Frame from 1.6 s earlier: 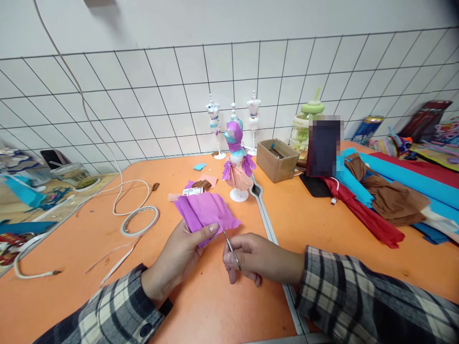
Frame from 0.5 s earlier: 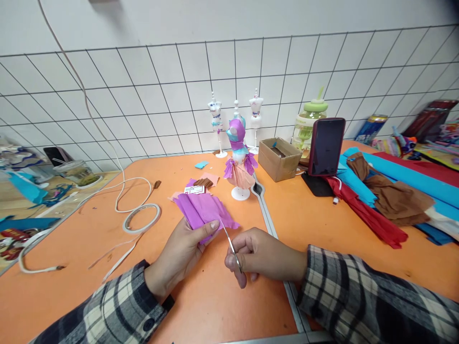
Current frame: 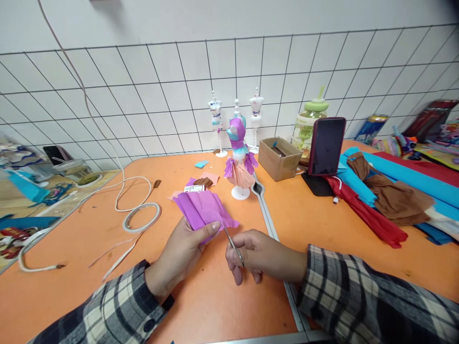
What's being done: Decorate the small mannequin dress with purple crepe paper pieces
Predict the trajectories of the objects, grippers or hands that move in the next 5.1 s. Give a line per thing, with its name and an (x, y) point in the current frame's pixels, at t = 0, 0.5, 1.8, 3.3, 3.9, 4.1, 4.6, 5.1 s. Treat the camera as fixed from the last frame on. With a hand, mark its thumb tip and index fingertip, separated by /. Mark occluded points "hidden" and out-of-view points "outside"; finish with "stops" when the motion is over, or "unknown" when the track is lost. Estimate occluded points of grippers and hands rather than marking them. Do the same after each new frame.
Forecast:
left hand: (223, 222)/(218, 208) (222, 220)/(215, 210) (224, 228)/(221, 212) (222, 221)/(219, 212) (226, 224)/(221, 217) (226, 223)/(222, 215) (225, 223)/(220, 220) (223, 221)/(219, 213)

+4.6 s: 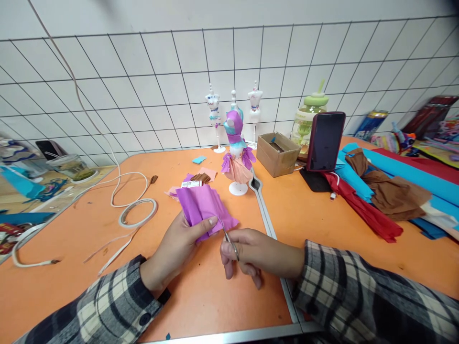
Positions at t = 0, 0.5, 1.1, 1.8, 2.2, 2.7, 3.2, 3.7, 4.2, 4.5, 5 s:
purple crepe paper sheet: (204, 206) (205, 206) (204, 206) (198, 206) (203, 208) (204, 207) (202, 207) (213, 203) (209, 241) (212, 239) (210, 244)
small metal scissors: (229, 240) (229, 242) (231, 242) (227, 237) (232, 242) (229, 244) (228, 245) (230, 242) (226, 241) (231, 232) (232, 231)
left hand: (221, 218)/(217, 215) (220, 216)/(215, 208) (221, 218)/(215, 210) (219, 217)/(208, 215) (218, 218)/(213, 217) (217, 217)/(216, 212) (221, 221)/(216, 219) (216, 215)/(218, 201) (208, 225)/(216, 198) (208, 249)/(216, 218) (206, 224)/(205, 229)
right hand: (213, 251)/(224, 262) (214, 250)/(220, 268) (214, 254)/(221, 256) (213, 258)/(224, 261) (216, 246)/(220, 263) (215, 260)/(219, 260) (219, 269)/(231, 257) (227, 258)/(228, 235) (239, 254)/(227, 239) (242, 242)/(232, 229) (244, 242)/(233, 227)

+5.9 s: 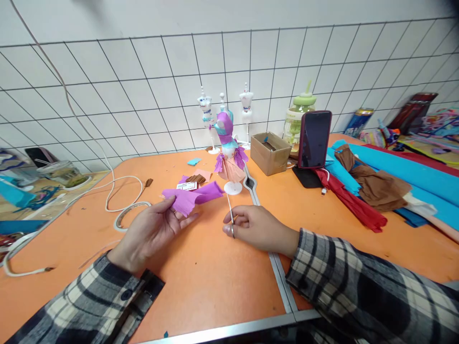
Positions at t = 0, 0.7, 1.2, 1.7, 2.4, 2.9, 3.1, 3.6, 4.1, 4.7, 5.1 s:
purple crepe paper sheet: (191, 198) (199, 209) (206, 211) (204, 212) stops
small metal scissors: (231, 215) (236, 242) (237, 236) (232, 244) (231, 239) (229, 235) (229, 236) (230, 237) (231, 238) (231, 241) (231, 243)
left hand: (176, 195)/(187, 187) (198, 212)/(206, 198) (207, 220)/(209, 211) (214, 223)/(213, 210) (216, 223)/(214, 207) (213, 223)/(211, 206) (212, 223)/(209, 206) (214, 223)/(212, 206) (213, 222)/(211, 204) (213, 222)/(213, 207) (214, 221)/(213, 214)
right hand: (223, 229)/(226, 227) (241, 251)/(237, 270) (230, 249)/(235, 262) (222, 263)/(228, 261) (219, 254)/(228, 260) (219, 246)/(230, 260) (218, 249)/(233, 257) (217, 252)/(229, 259) (220, 252)/(232, 257) (216, 252)/(223, 261) (218, 255)/(221, 258)

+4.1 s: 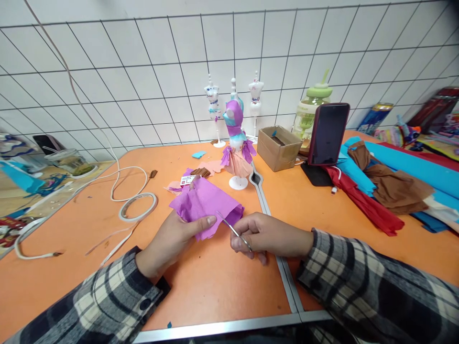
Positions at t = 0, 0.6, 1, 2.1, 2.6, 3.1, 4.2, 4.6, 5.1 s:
purple crepe paper sheet: (207, 204) (206, 205) (208, 206) (220, 202) (210, 209) (210, 212) stops
small metal scissors: (237, 234) (237, 237) (236, 239) (237, 232) (236, 228) (235, 231) (233, 242) (234, 246) (233, 242)
left hand: (219, 217)/(216, 198) (219, 217)/(219, 201) (220, 216)/(219, 208) (201, 194)/(217, 208) (206, 204)/(210, 204) (216, 216)/(221, 208) (223, 225)/(221, 219) (224, 226)/(222, 220) (225, 227)/(215, 229)
right hand: (226, 247)/(237, 253) (222, 248)/(227, 256) (225, 251)/(226, 254) (223, 243)/(224, 241) (225, 237)/(222, 243) (223, 248)/(226, 248) (221, 263)/(232, 264) (220, 267)/(232, 268) (223, 265)/(228, 260)

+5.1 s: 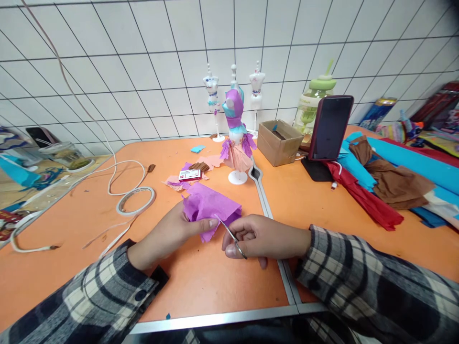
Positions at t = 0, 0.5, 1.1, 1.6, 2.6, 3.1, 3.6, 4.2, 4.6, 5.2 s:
purple crepe paper sheet: (211, 207) (210, 204) (208, 233) (208, 218) (207, 225) (208, 221) (208, 253) (210, 254) (200, 257) (199, 257)
small metal scissors: (232, 236) (230, 231) (243, 248) (240, 237) (232, 238) (235, 235) (232, 238) (234, 240) (234, 242) (235, 244)
left hand: (223, 222)/(213, 223) (221, 220)/(213, 215) (199, 217)/(207, 187) (205, 211)/(209, 209) (196, 217)/(214, 202) (189, 198)/(204, 187) (209, 215)/(211, 216) (214, 212)/(220, 221) (209, 231)/(210, 227) (201, 237)/(213, 222)
right hand: (221, 259)/(226, 254) (223, 254)/(233, 257) (242, 277)/(231, 283) (235, 257)/(225, 262) (224, 269)/(218, 265) (227, 262)/(224, 258) (223, 261)/(220, 260) (232, 263)/(223, 263) (232, 266)/(221, 260) (234, 266)/(223, 269)

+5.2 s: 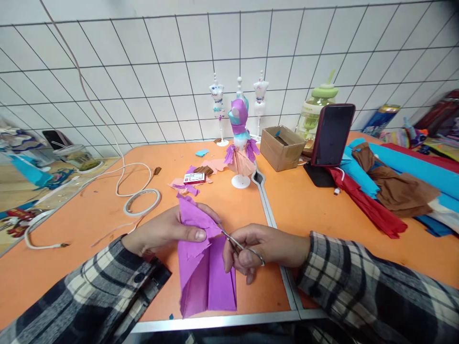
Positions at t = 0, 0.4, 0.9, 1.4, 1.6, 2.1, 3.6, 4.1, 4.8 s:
purple crepe paper sheet: (204, 258) (211, 258) (210, 247) (212, 236) (214, 236) (215, 236) (216, 240) stops
small metal scissors: (239, 246) (235, 239) (238, 222) (240, 219) (238, 220) (238, 221) (238, 225) (236, 224) (239, 228)
left hand: (206, 238)/(217, 224) (221, 227)/(217, 231) (218, 203)/(218, 212) (219, 203)/(225, 205) (227, 208)/(221, 214) (228, 209)/(218, 213) (226, 213)/(220, 216) stops
right hand: (238, 266)/(227, 271) (227, 261)/(223, 260) (236, 234)/(224, 237) (236, 231)/(226, 236) (234, 232)/(225, 236) (237, 233)/(225, 240) (235, 232)/(229, 246) (232, 239)/(227, 246) (234, 239)/(227, 248)

